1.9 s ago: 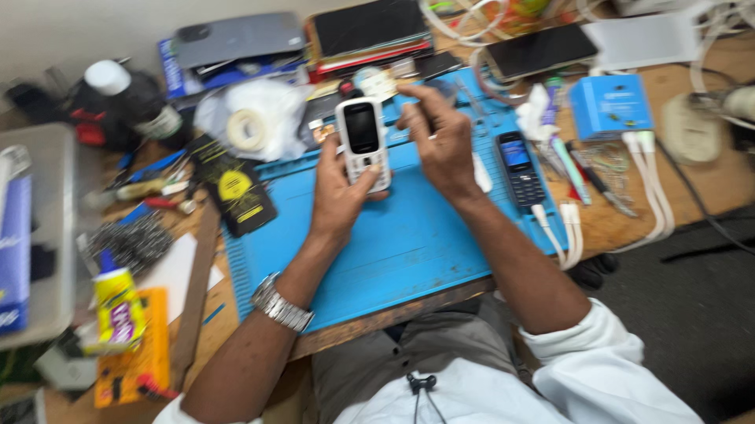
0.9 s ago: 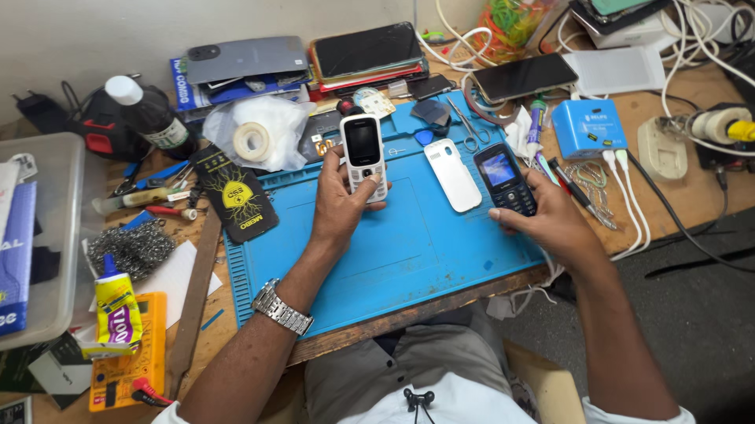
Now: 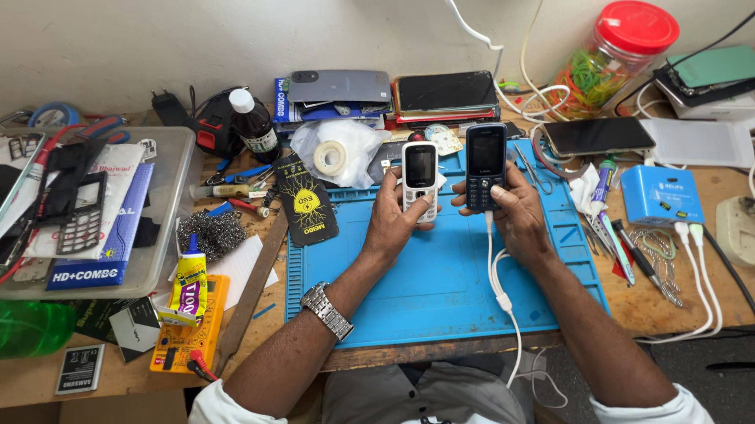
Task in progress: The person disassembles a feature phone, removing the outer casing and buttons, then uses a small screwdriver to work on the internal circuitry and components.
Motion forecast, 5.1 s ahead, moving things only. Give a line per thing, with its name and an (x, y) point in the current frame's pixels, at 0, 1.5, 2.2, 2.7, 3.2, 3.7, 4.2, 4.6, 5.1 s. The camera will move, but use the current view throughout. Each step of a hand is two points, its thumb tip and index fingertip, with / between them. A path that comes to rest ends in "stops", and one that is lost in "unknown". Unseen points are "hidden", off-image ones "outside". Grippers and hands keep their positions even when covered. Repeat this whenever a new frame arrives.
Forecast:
dark blue feature phone: (485, 167) (490, 167) (488, 167) (491, 165) (493, 162) (495, 161) stops
right hand: (493, 189)/(476, 161) (499, 187)/(483, 160) (497, 188)/(482, 161) (499, 186)/(486, 157) (502, 184)/(487, 154) (503, 183)/(490, 155) (505, 185)/(491, 156) (505, 181)/(492, 154) (507, 181)/(493, 149)

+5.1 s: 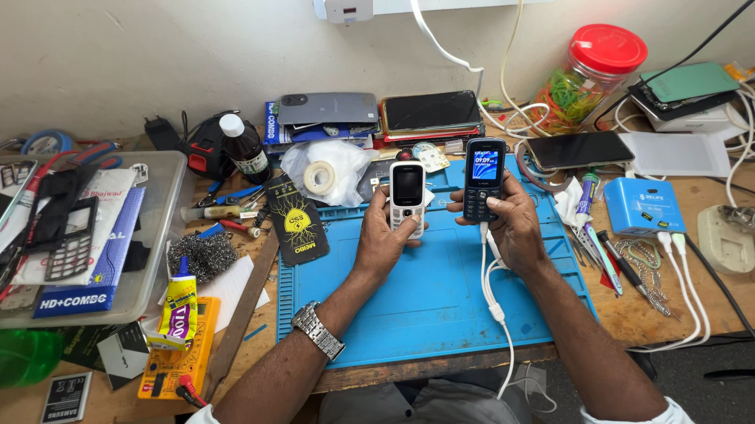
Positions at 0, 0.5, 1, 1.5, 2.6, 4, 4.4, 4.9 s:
dark blue feature phone: (484, 180) (484, 180) (484, 180) (481, 180) (551, 233) (544, 234) stops
white multi-head charging cable: (495, 311) (496, 311) (495, 311) (491, 311) (611, 342) (603, 343) stops
left hand: (416, 218)/(403, 188) (416, 219)/(403, 188) (416, 220)/(405, 188) (417, 220)/(405, 189) (418, 221)/(408, 193) (393, 193)/(407, 188) stops
right hand: (491, 200)/(477, 169) (490, 200)/(479, 169) (490, 201)/(478, 170) (489, 200)/(476, 175) (557, 244)/(566, 221) (420, 190)/(409, 185) (422, 193)/(415, 191) (423, 193)/(414, 193)

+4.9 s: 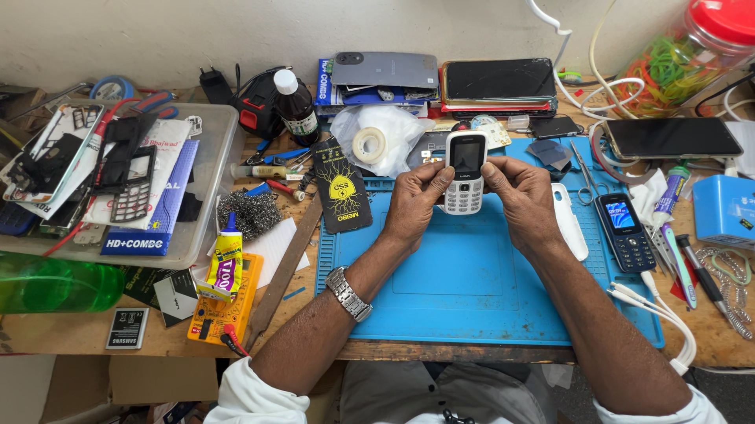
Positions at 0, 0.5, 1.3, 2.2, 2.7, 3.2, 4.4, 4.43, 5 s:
white feature phone: (465, 172) (463, 170) (454, 163) (444, 185) (431, 181) (470, 178) (476, 234) stops
phone battery with white label: hidden hidden hidden (449, 193) (460, 205) (565, 215) (554, 230) stops
small black and silver screwdriver: (707, 281) (707, 281) (707, 281) (707, 281) (707, 281) (707, 281) (688, 209) (669, 210) (582, 223)
left hand: (452, 172)/(462, 165) (451, 169)/(461, 162) (440, 163)/(451, 156) (429, 161)/(466, 172) (416, 159)/(451, 166) (474, 180)/(454, 140) (444, 255)/(449, 218) (442, 256)/(448, 219) (461, 248)/(470, 219)
right hand: (484, 170)/(473, 169) (482, 169)/(470, 167) (471, 184)/(464, 175) (458, 190)/(458, 172) (460, 216)/(456, 199) (574, 236)/(568, 216) (670, 219)/(688, 196) (652, 220)/(668, 197) (582, 220)/(591, 201)

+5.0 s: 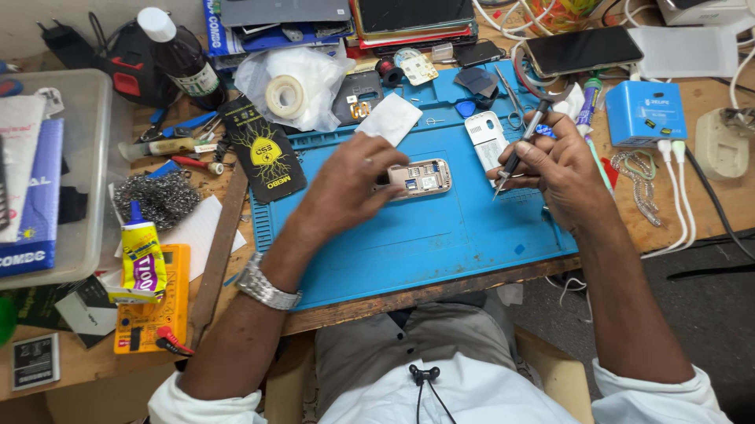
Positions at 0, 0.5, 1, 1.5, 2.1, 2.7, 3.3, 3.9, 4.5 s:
white feature phone: (415, 179) (401, 180) (401, 180) (401, 180) (401, 180) (392, 182) (391, 185) (400, 179) (398, 180)
small black and silver screwdriver: (520, 147) (503, 161) (546, 162) (520, 159) (360, 147) (357, 157) (352, 141) (341, 133) (377, 133)
left hand: (403, 196)/(407, 163) (479, 206)/(485, 188) (436, 113)/(437, 108) (288, 254)/(306, 210) (363, 219)/(334, 142) (369, 208)/(346, 137) (378, 207)/(348, 137) (378, 206)/(375, 143) (387, 205)/(374, 164)
right hand: (521, 144)/(528, 122) (497, 164)/(501, 138) (533, 167)/(557, 143) (501, 164)/(564, 114) (365, 152)/(373, 101) (372, 172)/(378, 127) (356, 162)/(357, 113) (358, 155)/(337, 108) (374, 158)/(353, 111)

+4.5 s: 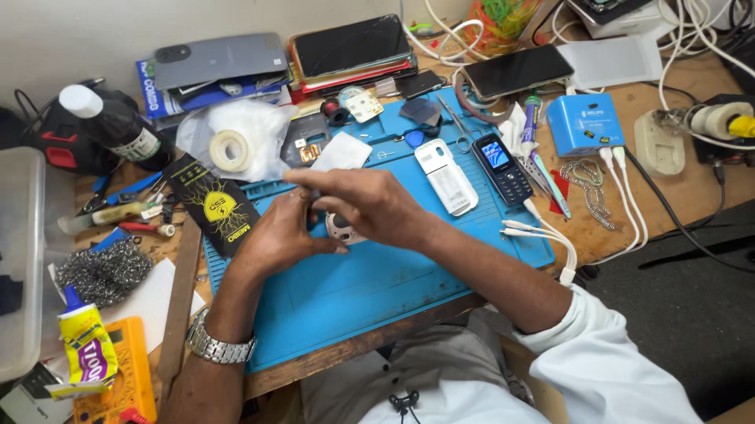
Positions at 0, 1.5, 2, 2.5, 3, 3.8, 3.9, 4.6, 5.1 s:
small black and silver screwdriver: (314, 200) (310, 196) (313, 197) (310, 201) (313, 197) (322, 182) (322, 181) (318, 218) (320, 224)
white cleaning wipe: (342, 155) (342, 155) (342, 155) (325, 143) (318, 146) stops
left hand: (343, 252)/(326, 213) (337, 255)/(321, 193) (295, 218)/(325, 207) (298, 189)/(305, 164) (311, 224)/(313, 213) (314, 226)/(312, 213) (316, 223)/(312, 213) (332, 270)/(318, 220) (328, 261)/(321, 217)
right hand: (321, 215)/(291, 177) (315, 209)/(291, 173) (320, 215)/(300, 175) (319, 210)/(301, 178) (320, 205)/(299, 170) (329, 190)/(319, 144) (328, 188)/(321, 143) (326, 227)/(303, 192) (316, 248)/(304, 210)

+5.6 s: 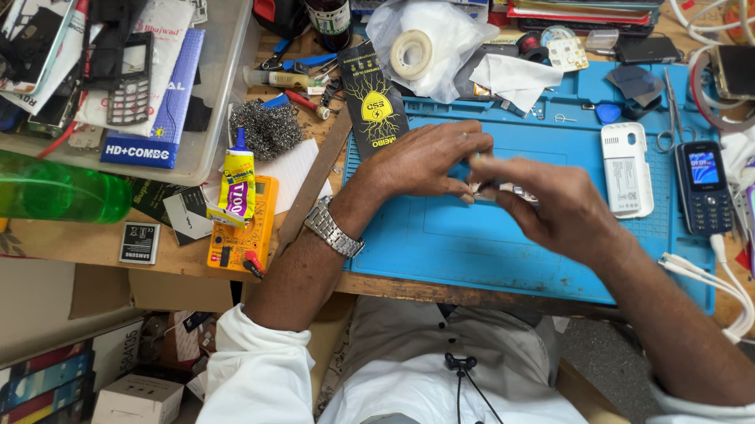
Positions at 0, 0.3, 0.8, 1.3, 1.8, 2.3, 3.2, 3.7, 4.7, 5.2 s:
white feature phone: (507, 191) (512, 187) (511, 185) (510, 183) (513, 184) (510, 179) (498, 169) (513, 181) stops
small black and silver screwdriver: (484, 174) (498, 172) (493, 169) (493, 167) (499, 164) (494, 170) (499, 172) (499, 172) (499, 170) (542, 141)
left hand: (469, 200)/(486, 156) (482, 199)/(494, 181) (484, 197)/(499, 167) (485, 199)/(526, 133) (488, 192)/(529, 114) (487, 189)/(531, 105) (468, 184)/(499, 141) (475, 201)/(489, 171) (485, 203)/(485, 167) (466, 168)/(470, 150)
right hand: (490, 195)/(486, 158) (479, 187)/(487, 141) (480, 192)/(487, 138) (478, 188)/(483, 136) (487, 183)/(488, 138) (492, 181)/(490, 141) (492, 187)/(500, 138) (497, 186)/(502, 137) (492, 185)/(501, 138) (534, 152)/(581, 98)

